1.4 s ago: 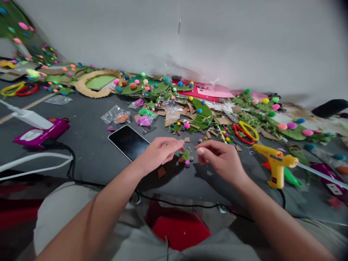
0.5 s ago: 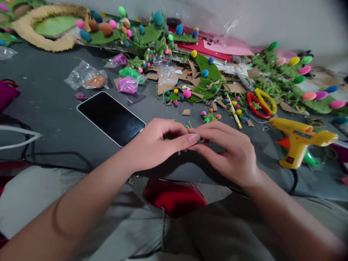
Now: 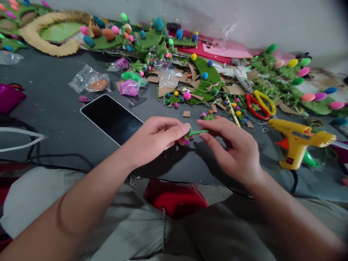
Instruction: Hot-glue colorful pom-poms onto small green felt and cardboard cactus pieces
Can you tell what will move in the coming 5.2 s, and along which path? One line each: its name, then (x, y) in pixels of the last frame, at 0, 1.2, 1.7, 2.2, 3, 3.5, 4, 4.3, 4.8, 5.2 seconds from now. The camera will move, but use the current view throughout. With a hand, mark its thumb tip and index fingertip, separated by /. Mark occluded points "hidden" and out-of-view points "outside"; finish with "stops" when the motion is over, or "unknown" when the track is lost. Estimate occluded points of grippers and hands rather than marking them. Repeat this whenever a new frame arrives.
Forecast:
green clay lump: (191, 133) (195, 136) (194, 137) (196, 137) (184, 134) hidden hidden hidden (150, 128) (147, 126)
left hand: (193, 128)/(186, 144) (193, 136)/(189, 136) (195, 138)/(188, 140) (194, 138)/(191, 137) (193, 139)/(191, 134) (189, 127)/(191, 132) (183, 126)/(184, 124) (179, 118)/(176, 128) (166, 105)/(165, 121) (173, 104)/(171, 115)
right hand: (203, 137)/(196, 128) (199, 140)/(195, 135) (197, 141)/(198, 140) (193, 146)/(198, 141) (202, 135)/(197, 129) (204, 133)/(197, 132) (199, 136)/(200, 134) (201, 134)/(199, 134) (200, 137)/(200, 134) (202, 135)/(199, 131)

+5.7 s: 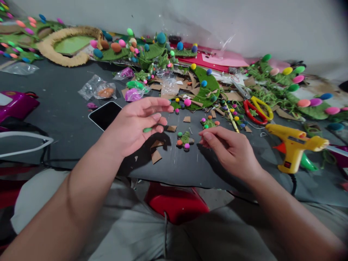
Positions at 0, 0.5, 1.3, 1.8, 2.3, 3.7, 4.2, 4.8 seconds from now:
green clay lump: (147, 130) (135, 122) (115, 111) (114, 121) (107, 122) (114, 127) hidden hidden
left hand: (163, 119)/(168, 105) (104, 60)/(118, 101) (119, 106)/(122, 104) (121, 106)/(127, 107) (124, 107)/(130, 107) (136, 103)/(140, 100) (160, 123)/(161, 128) (197, 154)/(199, 135)
right hand: (206, 137)/(201, 139) (207, 138)/(201, 140) (204, 142)/(202, 139) (206, 141)/(201, 133) (207, 137)/(202, 143) (208, 135)/(202, 131) (203, 141)/(201, 143) (200, 135)/(201, 151)

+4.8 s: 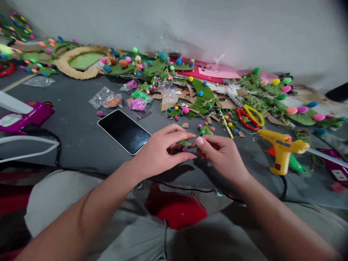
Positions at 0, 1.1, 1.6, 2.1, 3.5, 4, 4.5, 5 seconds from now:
yellow hot glue gun: (283, 145) (283, 145) (263, 146) (231, 147) (218, 144) (225, 147) (236, 149) (236, 148)
green clay lump: hidden (139, 127) (138, 128) (146, 135) hidden hidden hidden hidden
small green clay ball: hidden (153, 112) (153, 113) hidden (166, 126) (169, 125) hidden hidden
left hand: (193, 156)/(195, 140) (157, 107)/(157, 120) (157, 107)/(156, 121) (168, 123)/(169, 125) (169, 130)/(170, 128) (171, 129)/(174, 127) (193, 144)/(194, 142) (190, 147)/(191, 143)

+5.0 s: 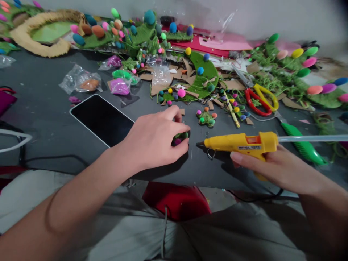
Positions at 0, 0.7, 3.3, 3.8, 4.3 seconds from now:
yellow hot glue gun: (251, 144) (249, 144) hidden (269, 145) (269, 145)
grey star cutout: hidden hidden (158, 158) (166, 159) (165, 159)
left hand: (185, 139)/(187, 134) (179, 144)/(185, 137) (146, 162)/(163, 148) (161, 170)/(167, 149) (128, 141)/(158, 108)

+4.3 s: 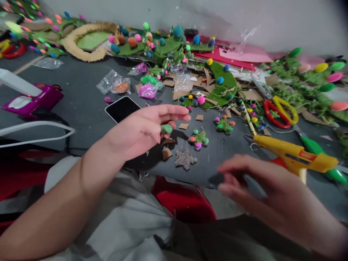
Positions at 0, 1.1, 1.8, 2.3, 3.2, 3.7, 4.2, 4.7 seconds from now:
green clay lump: (166, 129) (175, 111) (174, 110) (176, 113) (174, 112) (174, 111) (173, 109) (168, 111)
small green clay piece: hidden hidden hidden hidden hidden (190, 104) (193, 97) (197, 105)
left hand: (161, 138)/(188, 112) (175, 112)/(178, 105) (173, 112)/(172, 107) (176, 113)/(175, 109) (173, 114)/(173, 109) stops
right hand: (225, 193)/(225, 177) (176, 118)/(176, 110) (183, 110)/(193, 122) (179, 118)/(181, 117) (179, 112)/(184, 119) (182, 109)/(188, 105) (194, 95)/(186, 99) (195, 92)/(193, 113)

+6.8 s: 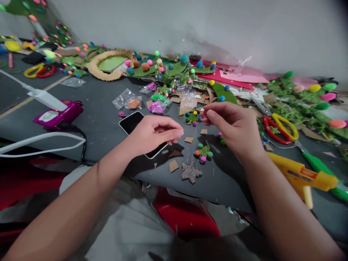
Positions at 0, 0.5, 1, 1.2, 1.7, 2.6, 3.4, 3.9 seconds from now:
left hand: (183, 132)/(182, 133) (164, 130)/(161, 130) (156, 110)/(155, 108) (171, 122)/(171, 118) (180, 129)/(182, 126) (164, 84)/(200, 86) (160, 90)/(189, 87) (166, 98)/(187, 91)
right hand: (207, 112)/(205, 111) (204, 115)/(202, 128) (200, 118)/(205, 131) (201, 117)/(206, 130) (196, 122)/(200, 126) (180, 141)/(167, 119) (170, 162)/(168, 116) (174, 158)/(169, 117)

